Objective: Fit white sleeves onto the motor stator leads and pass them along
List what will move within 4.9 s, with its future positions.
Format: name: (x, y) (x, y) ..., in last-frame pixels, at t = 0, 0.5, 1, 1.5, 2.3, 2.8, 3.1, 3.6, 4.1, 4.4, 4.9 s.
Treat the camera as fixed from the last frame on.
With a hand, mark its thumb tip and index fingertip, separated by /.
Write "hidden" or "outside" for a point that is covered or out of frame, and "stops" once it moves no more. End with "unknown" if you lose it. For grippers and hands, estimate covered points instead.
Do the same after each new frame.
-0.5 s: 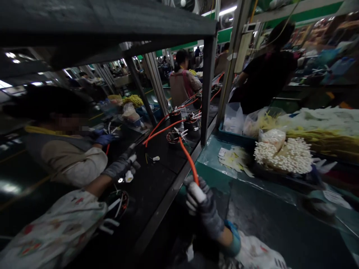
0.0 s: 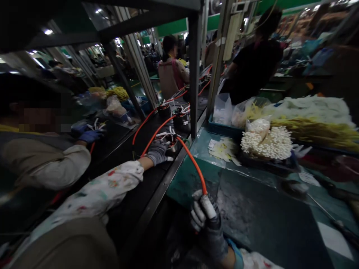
motor stator with orange cable: (169, 144) (183, 155) (216, 187) (215, 189) (218, 189) (222, 188) (221, 185) (216, 181) (217, 184) stops
curved green circuit board: hidden hidden hidden hidden hidden (247, 210) (273, 220) (260, 188) (242, 181) (242, 182) (251, 182)
left hand: (169, 154)/(168, 142) (191, 173)/(188, 162) (214, 209)/(217, 197) (213, 182)/(221, 191) (240, 184)/(240, 175) (236, 197)/(233, 195) (241, 197)/(242, 198) (241, 195)/(243, 187) (211, 150)/(211, 147) (211, 148)/(210, 148) (211, 191)/(221, 190)
right hand: (203, 194)/(191, 199) (217, 200)/(208, 186) (265, 215)/(253, 201) unknown

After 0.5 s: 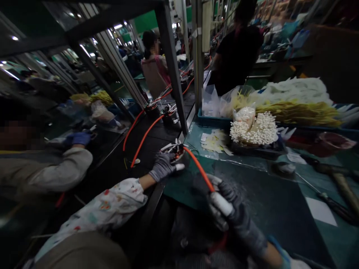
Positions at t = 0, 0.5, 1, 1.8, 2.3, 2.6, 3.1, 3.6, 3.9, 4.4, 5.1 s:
motor stator with orange cable: (174, 154) (211, 180) (209, 182) (212, 182) (216, 180) (214, 177) (208, 175) (210, 178) (210, 178) (211, 178) (207, 178)
curved green circuit board: hidden hidden hidden hidden (242, 197) (264, 204) (250, 175) (233, 171) (234, 172) (242, 170) (215, 185)
left hand: (186, 170)/(182, 159) (211, 201)/(213, 189) (207, 176)/(216, 183) (233, 174)/(233, 164) (230, 187)/(227, 186) (235, 186)/(235, 187) (234, 184)/(235, 177) (204, 144)/(204, 141) (205, 142)/(203, 142) (206, 184)/(215, 182) (205, 200)/(214, 199)
right hand: (210, 193)/(202, 181) (258, 199)/(247, 188) unknown

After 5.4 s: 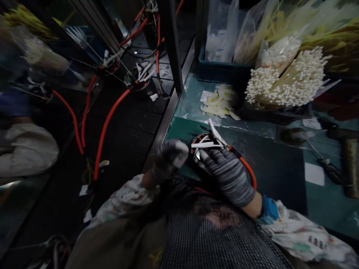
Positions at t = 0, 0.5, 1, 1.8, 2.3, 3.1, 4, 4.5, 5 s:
motor stator with orange cable: (206, 151) (209, 159) (211, 165) (215, 166) (217, 168) (224, 165) (217, 145) stops
curved green circuit board: (198, 155) hidden hidden hidden hidden (214, 178) (208, 153) (203, 147) (220, 157)
left hand: (191, 153)/(191, 146) (204, 177)/(212, 146) (205, 195)/(208, 147) (213, 182)/(211, 148) (215, 194)/(211, 153) (231, 183)/(218, 148) (209, 152)/(205, 121) (211, 163)/(217, 158) (215, 164)/(218, 159)
right hand: (203, 159)/(200, 152) (206, 175)/(200, 170) (212, 181)/(201, 175) (219, 190)/(207, 184) (223, 183)/(228, 150) (233, 171)/(236, 146) (222, 147)/(218, 141) (279, 112)/(298, 104) unknown

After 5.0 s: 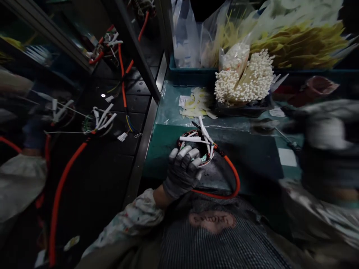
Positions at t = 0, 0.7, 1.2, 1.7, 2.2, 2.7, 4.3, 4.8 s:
curved green circuit board: (203, 158) (204, 158) hidden hidden hidden hidden (207, 147) (205, 147)
white cable tie: hidden (201, 156) (200, 153) (198, 154) (204, 162) (196, 159) (188, 140) (187, 140)

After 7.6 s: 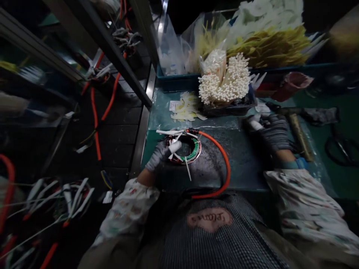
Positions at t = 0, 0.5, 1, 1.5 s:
motor stator with orange cable: (186, 148) (189, 152) (191, 156) (193, 160)
curved green circuit board: (194, 151) (197, 159) hidden hidden
small glue bottle: hidden (209, 178) (209, 183) (216, 181)
white cable tie: (188, 169) (193, 183) (198, 187) (204, 192)
left hand: (180, 143)/(181, 134) (185, 150)/(182, 134) unknown

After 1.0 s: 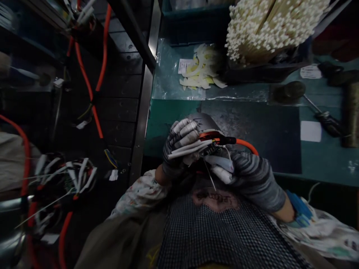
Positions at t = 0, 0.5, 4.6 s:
motor stator with orange cable: (202, 133) (203, 137) (10, 211)
small glue bottle: (220, 162) (231, 160) hidden
white cable tie: (207, 168) (213, 173) (48, 185)
right hand: (214, 164)/(210, 156) (225, 162)/(222, 154) (98, 165)/(98, 148)

